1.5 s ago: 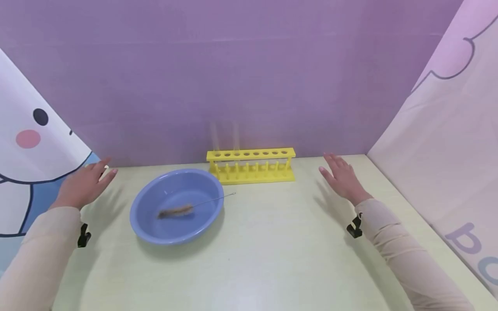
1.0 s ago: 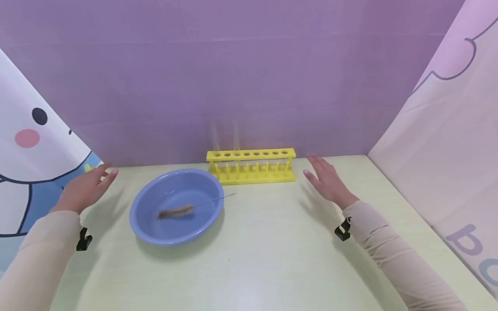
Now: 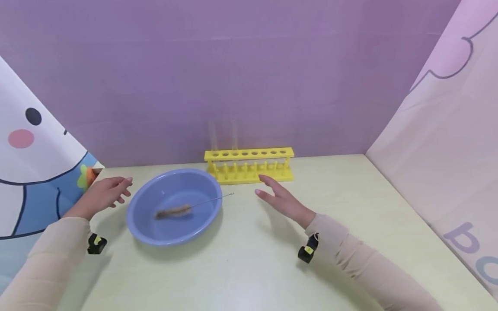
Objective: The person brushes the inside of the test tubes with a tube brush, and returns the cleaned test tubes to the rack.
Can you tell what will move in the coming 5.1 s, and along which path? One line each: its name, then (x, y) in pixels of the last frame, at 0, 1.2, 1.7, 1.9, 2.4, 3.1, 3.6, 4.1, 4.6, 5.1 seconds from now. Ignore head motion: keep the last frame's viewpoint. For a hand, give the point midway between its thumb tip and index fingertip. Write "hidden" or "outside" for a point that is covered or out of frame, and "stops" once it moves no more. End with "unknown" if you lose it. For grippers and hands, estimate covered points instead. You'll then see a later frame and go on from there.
blue plastic basin: (174, 207) (174, 207) (174, 208) (174, 208) (176, 208) (196, 210) (213, 210) (230, 208) (243, 207) (250, 207)
wire tube brush with brown bristles: (189, 207) (189, 207) (189, 207) (189, 208) (191, 209) (210, 210) (224, 209) (240, 208) (252, 207) (260, 205)
left hand: (131, 182) (141, 188) (142, 190) (143, 190) (145, 191) (162, 196) (176, 197) (192, 198) (204, 198) (211, 198)
right hand: (256, 183) (218, 204) (214, 203) (214, 204) (217, 204) (236, 204) (252, 202) (269, 198) (280, 198) (287, 197)

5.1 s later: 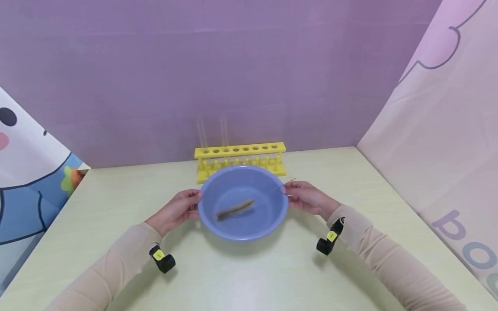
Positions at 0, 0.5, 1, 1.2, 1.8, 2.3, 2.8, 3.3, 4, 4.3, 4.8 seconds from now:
left hand: (202, 196) (205, 195) (204, 193) (198, 189) (188, 169) (188, 157) (192, 154) (194, 151) (199, 142) (201, 142) (204, 141)
right hand: (279, 193) (282, 192) (284, 186) (288, 180) (289, 185) (288, 187) (288, 187) (290, 188) (293, 189) stops

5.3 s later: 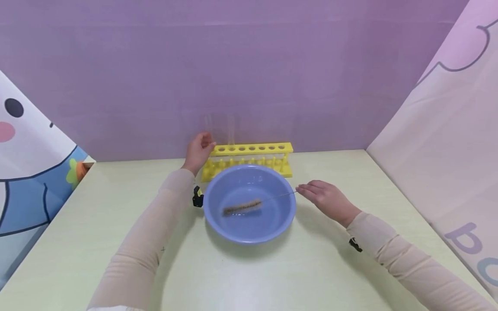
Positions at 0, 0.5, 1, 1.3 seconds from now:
clear glass test tube: (210, 142) (210, 141) (208, 136) (206, 132)
left hand: (212, 139) (211, 138) (209, 131) (207, 126)

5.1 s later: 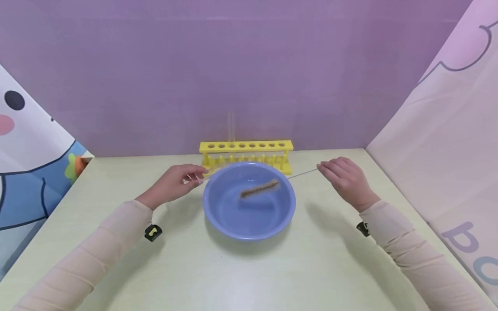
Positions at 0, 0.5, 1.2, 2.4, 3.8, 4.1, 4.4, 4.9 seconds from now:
wire tube brush with brown bristles: (278, 181) (282, 176) (285, 164) (281, 163) (282, 166) (282, 164) (277, 167) (275, 168)
clear glass test tube: (207, 175) (208, 178) (209, 181) (210, 180) (211, 186) (212, 184) (215, 183) (217, 183)
left hand: (203, 177) (204, 180) (205, 184) (208, 183) (210, 189) (211, 188) stops
right hand: (320, 167) (327, 160) (338, 150) (334, 148) (330, 148) (328, 148) (324, 150) (321, 152)

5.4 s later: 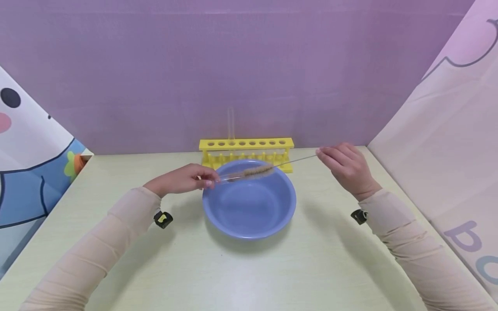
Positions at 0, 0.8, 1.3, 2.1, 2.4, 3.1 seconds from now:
clear glass test tube: (218, 179) (219, 178) (220, 176) (222, 172) (224, 169) hidden
left hand: (215, 185) (215, 184) (215, 180) (215, 176) (214, 174) unknown
right hand: (319, 153) (317, 156) (315, 156) (308, 161) (306, 162) unknown

